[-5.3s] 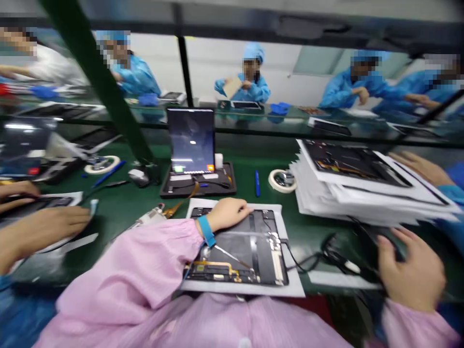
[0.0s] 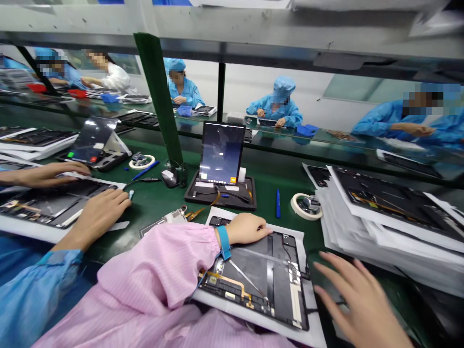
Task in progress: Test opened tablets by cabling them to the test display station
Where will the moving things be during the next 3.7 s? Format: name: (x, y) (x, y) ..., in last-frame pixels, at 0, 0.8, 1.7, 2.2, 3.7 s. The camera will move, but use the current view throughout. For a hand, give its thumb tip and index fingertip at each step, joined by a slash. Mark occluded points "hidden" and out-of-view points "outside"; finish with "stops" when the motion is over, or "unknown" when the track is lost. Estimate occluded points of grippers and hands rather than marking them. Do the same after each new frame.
opened tablet on white sheet: (255, 273) (255, 273) (255, 273) (255, 273) (240, 267)
blue pen: (278, 203) (281, 204) (330, 261) (326, 258) (260, 204)
left hand: (273, 232)/(261, 234) (199, 173)/(198, 169) (228, 249)/(223, 242) (230, 250)/(221, 246) (225, 243)/(225, 248)
right hand: (323, 287)/(314, 269) (279, 195)/(273, 192) (295, 253)/(299, 260) (295, 255)/(299, 264) (256, 229)/(263, 228)

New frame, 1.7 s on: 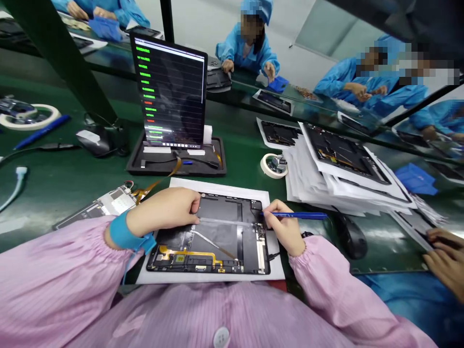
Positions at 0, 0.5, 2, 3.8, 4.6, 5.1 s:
opened tablet on white sheet: (280, 133) (280, 133) (280, 133) (247, 111) (254, 215) (242, 199)
blue pen: (299, 216) (296, 214) (229, 172) stops
orange flex ribbon cable: (147, 191) (146, 191) hidden (182, 161) (166, 142) (152, 134)
left hand: (198, 220)/(192, 214) (199, 221)/(189, 220) (193, 216)/(194, 221) (191, 161)/(195, 164) (168, 141)/(172, 141) (154, 132)/(161, 133)
right hand: (266, 210)/(268, 216) (265, 212)/(268, 219) (228, 193)/(235, 191) (266, 80)/(276, 75) (313, 204)/(322, 214) (298, 213)/(304, 224)

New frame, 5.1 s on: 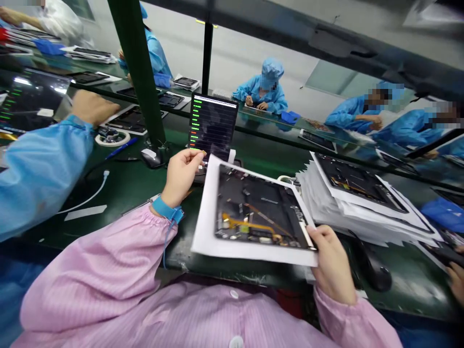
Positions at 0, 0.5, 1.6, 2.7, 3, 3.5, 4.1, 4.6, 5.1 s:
opened tablet on white sheet: (261, 210) (239, 229) (242, 234) stops
orange flex ribbon cable: (199, 155) (211, 170) (219, 216) (220, 216) (222, 214) (186, 196) stops
left hand: (204, 154)/(205, 154) (222, 173)/(222, 175) (217, 214)/(219, 218) (221, 216)/(219, 218) (221, 214)/(222, 215) (218, 163)/(217, 149) (253, 195)/(248, 197) (251, 201)/(244, 199) (255, 201)/(247, 205)
right hand: (310, 226)/(316, 238) (281, 234)/(289, 238) (225, 216)/(226, 217) (226, 216)/(227, 217) (227, 213)/(228, 215) (228, 209)/(231, 213) (286, 220)/(283, 214) (307, 275)/(302, 267) (303, 268)/(300, 263)

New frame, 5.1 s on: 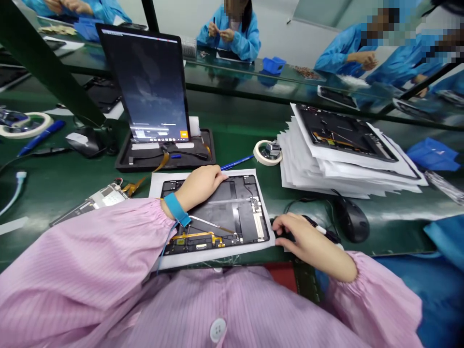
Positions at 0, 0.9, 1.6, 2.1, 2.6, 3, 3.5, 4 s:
black plug cable: (284, 217) (276, 209) (270, 210) (274, 217) (270, 214) (268, 214) (271, 212) hidden
left hand: (227, 176)/(220, 181) (229, 178)/(222, 183) (231, 179)/(222, 183) (229, 181)/(220, 186) (229, 181)/(221, 185) (154, 118)/(161, 121) (138, 127)/(131, 128) (162, 136)/(151, 111)
right hand: (282, 238)/(279, 233) (270, 208)/(263, 205) (267, 219)/(259, 212) (273, 215)/(265, 210) (266, 214)/(260, 212) (263, 219)/(260, 210) (263, 218)/(261, 208) unknown

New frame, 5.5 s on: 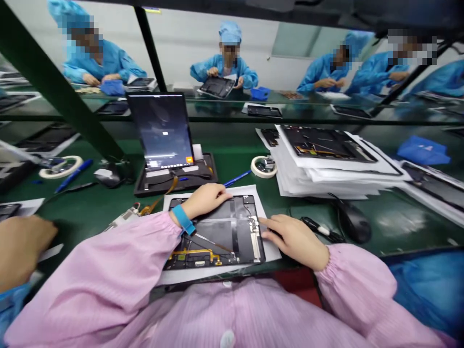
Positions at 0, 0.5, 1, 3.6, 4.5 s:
black plug cable: (270, 229) (290, 226) (271, 225) (276, 231) (266, 224)
right hand: (263, 233)/(257, 225) (301, 242)/(294, 227) (268, 222)/(267, 224) unknown

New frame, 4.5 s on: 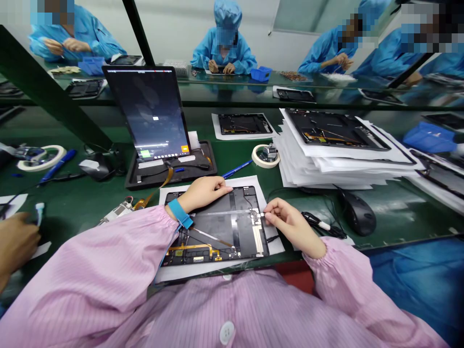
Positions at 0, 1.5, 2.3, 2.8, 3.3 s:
blue pen: (237, 169) (237, 169) (237, 169) (234, 167) (279, 186)
black plug cable: (271, 217) (279, 192) (270, 213) (265, 202) (265, 202)
left hand: (233, 188)/(222, 193) (234, 187)/(223, 190) (234, 188)/(224, 191) (139, 147)/(138, 140) (169, 165)/(162, 166)

